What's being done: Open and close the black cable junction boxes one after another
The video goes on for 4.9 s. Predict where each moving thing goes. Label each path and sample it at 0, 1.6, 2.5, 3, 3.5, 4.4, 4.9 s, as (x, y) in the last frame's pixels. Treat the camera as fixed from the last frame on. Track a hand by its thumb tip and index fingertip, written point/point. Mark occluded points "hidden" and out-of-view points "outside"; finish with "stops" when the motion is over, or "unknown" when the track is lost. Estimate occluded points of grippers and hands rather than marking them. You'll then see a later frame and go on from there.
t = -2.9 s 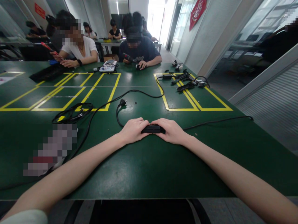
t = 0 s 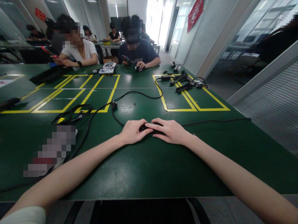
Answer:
black junction box with power cable: (150, 129) (206, 106) (210, 108) (211, 108) (212, 107) (209, 108) (213, 107)
black junction box lid: (150, 128) (206, 104) (213, 105) hidden hidden hidden hidden
left hand: (151, 129)/(146, 128) (150, 132)/(151, 133) stops
right hand: (153, 136)/(145, 125) (201, 108)/(206, 101) (218, 107)/(219, 101) unknown

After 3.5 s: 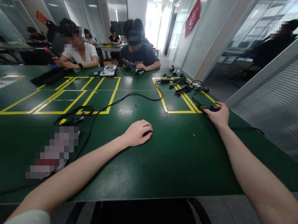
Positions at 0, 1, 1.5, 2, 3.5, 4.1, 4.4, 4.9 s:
black junction box with power cable: (210, 110) (208, 110) (211, 109) hidden (153, 132) (150, 130) (148, 128) (148, 129)
black junction box lid: hidden hidden hidden hidden (147, 125) (146, 120) stops
left hand: (152, 134)/(152, 134) (152, 134)/(152, 134) (151, 134)/(152, 134) (151, 134)/(152, 134) (147, 137)/(149, 127) (145, 140)/(148, 125) (144, 131)/(145, 123) (142, 129)/(142, 128)
right hand: (204, 109)/(213, 103) (201, 111)/(204, 108) (207, 110)/(211, 107) unknown

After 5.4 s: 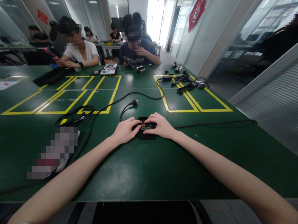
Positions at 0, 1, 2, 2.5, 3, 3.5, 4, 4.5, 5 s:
black junction box with power cable: (147, 127) (146, 128) (146, 125) (146, 127) (147, 133) (147, 134) (146, 129) stops
left hand: (140, 126)/(142, 124) (140, 126)/(141, 124) (138, 124)/(139, 124) (135, 126)/(137, 127) (135, 132)/(135, 133) (136, 133)/(135, 134) (136, 128)/(136, 129) (136, 129)/(138, 129) (136, 128)/(136, 131)
right hand: (142, 133)/(143, 126) (152, 134)/(149, 124) (158, 124)/(156, 125) (160, 125)/(157, 126) (159, 130)/(158, 132) (159, 131)/(156, 132) (157, 128)/(154, 127) stops

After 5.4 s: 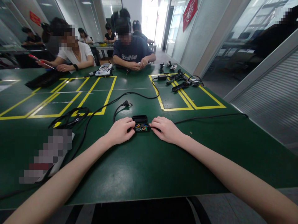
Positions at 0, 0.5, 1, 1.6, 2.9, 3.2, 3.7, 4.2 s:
left hand: (133, 129)/(132, 131) (131, 121)/(133, 121) (135, 123)/(134, 121) (135, 123)/(133, 121) (130, 114)/(132, 122) stops
right hand: (152, 128)/(150, 129) (149, 124)/(144, 120) (149, 123)/(147, 122) (149, 122)/(148, 122) (152, 117)/(149, 117) stops

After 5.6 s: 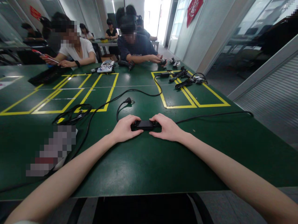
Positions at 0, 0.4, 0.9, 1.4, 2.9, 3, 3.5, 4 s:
black junction box with power cable: (146, 126) (145, 129) (146, 131) (146, 132) (147, 133) (147, 133) (148, 132) (145, 131)
black junction box lid: (146, 123) (145, 126) (146, 128) (146, 130) (147, 131) (147, 132) (148, 130) (145, 129)
left hand: (142, 131)/(140, 123) (141, 134)/(144, 125) (141, 135)/(144, 128) (141, 136)/(143, 131) (145, 128)/(139, 136) (146, 129)/(140, 136) (148, 134)/(143, 130) (148, 135)/(142, 133)
right hand: (150, 133)/(150, 124) (149, 134)/(145, 125) (145, 135)/(147, 129) (144, 137)/(147, 131) (150, 135)/(145, 126) (151, 134)/(144, 126) (149, 138)/(146, 129) (148, 134)/(145, 128)

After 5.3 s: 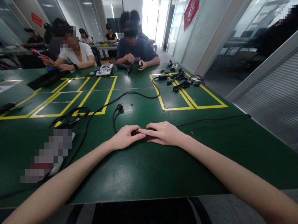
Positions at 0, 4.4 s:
black junction box with power cable: (144, 134) (196, 105)
right hand: (147, 140)/(139, 131) (190, 106)/(194, 105)

